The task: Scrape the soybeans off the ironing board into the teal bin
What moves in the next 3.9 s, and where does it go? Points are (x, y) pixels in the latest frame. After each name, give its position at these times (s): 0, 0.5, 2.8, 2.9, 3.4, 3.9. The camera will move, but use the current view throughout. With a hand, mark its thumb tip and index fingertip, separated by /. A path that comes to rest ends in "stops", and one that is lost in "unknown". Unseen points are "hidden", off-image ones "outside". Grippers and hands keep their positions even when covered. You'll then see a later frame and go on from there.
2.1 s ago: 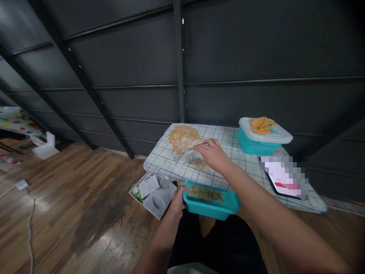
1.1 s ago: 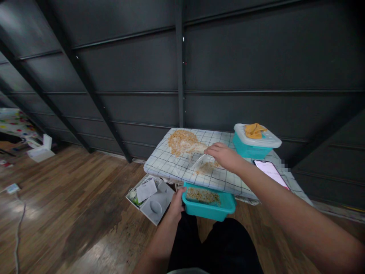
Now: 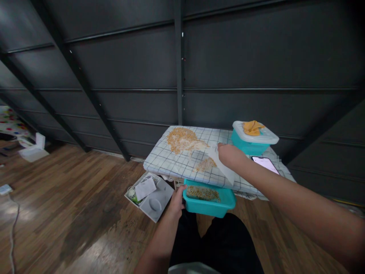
white slotted plastic scraper: (220, 161) (206, 153) (220, 164) (217, 165) (212, 177) (207, 151)
loose soybeans: (206, 164) (206, 164) (211, 171) (210, 172) (202, 183) (204, 194)
right hand: (225, 151)/(221, 150) (217, 149)/(211, 147) (233, 162)/(224, 157) (232, 165)/(222, 159) (228, 178)/(216, 171) (221, 149)/(213, 145)

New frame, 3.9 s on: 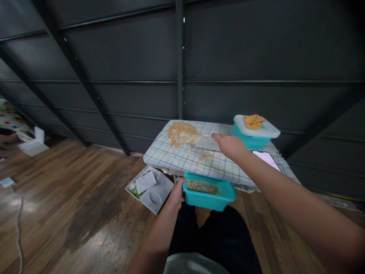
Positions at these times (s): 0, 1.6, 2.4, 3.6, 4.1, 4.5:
white slotted plastic scraper: (208, 144) (204, 179) (218, 146) (237, 166) (217, 171) (211, 165)
right hand: (222, 142)/(214, 138) (227, 186)/(213, 181) (233, 147)/(227, 140) (251, 158)/(245, 157) (236, 178)/(224, 167) (234, 174)/(219, 164)

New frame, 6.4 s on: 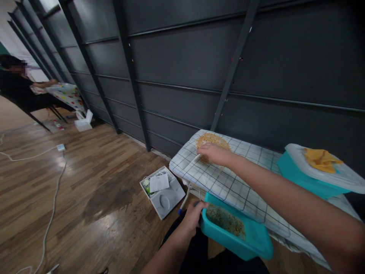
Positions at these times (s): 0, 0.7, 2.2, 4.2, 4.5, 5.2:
open teal plastic bin: (234, 228) (223, 224) hidden (233, 230) stops
white slotted plastic scraper: (193, 161) (194, 163) (222, 169) (231, 163) (233, 166) (235, 169)
loose soybeans: (205, 158) (203, 159) (215, 145) (231, 173) (232, 175) (233, 179)
left hand: (207, 204)/(208, 205) (196, 204)/(198, 205) unknown
right hand: (208, 155)/(198, 156) (206, 156)/(199, 159) (233, 167)/(226, 171) (246, 164)/(234, 157) (249, 167)/(236, 160) (246, 173)/(236, 166)

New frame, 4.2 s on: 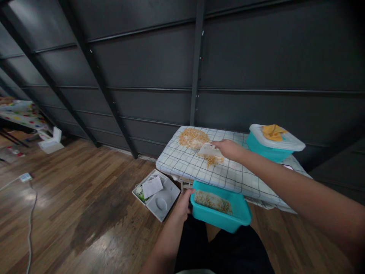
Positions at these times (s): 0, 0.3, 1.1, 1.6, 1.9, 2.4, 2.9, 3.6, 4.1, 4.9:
white slotted plastic scraper: (209, 151) (211, 153) (212, 155) (217, 161) (219, 164) (219, 165) (221, 168) (223, 173) (206, 155) (193, 144)
loose soybeans: (212, 160) (212, 161) (214, 164) (214, 168) (216, 171) (216, 174) (216, 176) (211, 175) stops
right hand: (220, 148)/(211, 145) (223, 151)/(212, 147) (220, 156)/(213, 153) (226, 163)/(217, 157) (228, 166)/(218, 159) (230, 168)/(221, 161) (230, 169)/(222, 163) (232, 171)/(225, 165) (220, 152)/(212, 149) (203, 144)/(197, 142)

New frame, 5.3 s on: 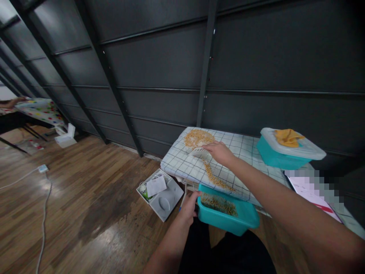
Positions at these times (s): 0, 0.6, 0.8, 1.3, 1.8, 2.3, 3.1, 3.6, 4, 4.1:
white slotted plastic scraper: (199, 153) (205, 160) (208, 162) (213, 170) (218, 178) (222, 180) (224, 183) (217, 177) (200, 181) (205, 182)
loose soybeans: (214, 178) (214, 177) (215, 178) (215, 179) (216, 182) (222, 185) (226, 187) (229, 187) (221, 206) (222, 207)
right hand: (208, 150)/(201, 147) (216, 160)/(207, 158) (219, 162)/(211, 161) (228, 169)/(217, 168) (235, 180)/(223, 177) (240, 184)/(228, 180) (241, 189)/(230, 184) (237, 176)/(224, 171) (217, 177)/(206, 175) (221, 179)/(211, 177)

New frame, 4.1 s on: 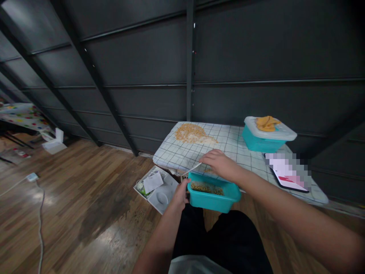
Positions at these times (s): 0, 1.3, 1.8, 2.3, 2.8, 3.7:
white slotted plastic scraper: (192, 169) (231, 154) (214, 163) (218, 159) (214, 174) (231, 202)
left hand: (189, 179)/(193, 182) (195, 180)/(198, 183) (195, 180)/(198, 181) (195, 181)/(198, 182) (195, 180)/(198, 183) (195, 185)/(199, 187)
right hand: (206, 164)/(197, 164) (244, 155)/(240, 154) (228, 166)/(222, 163) (231, 161)/(225, 155) (232, 181)/(221, 174) (240, 219)/(227, 214)

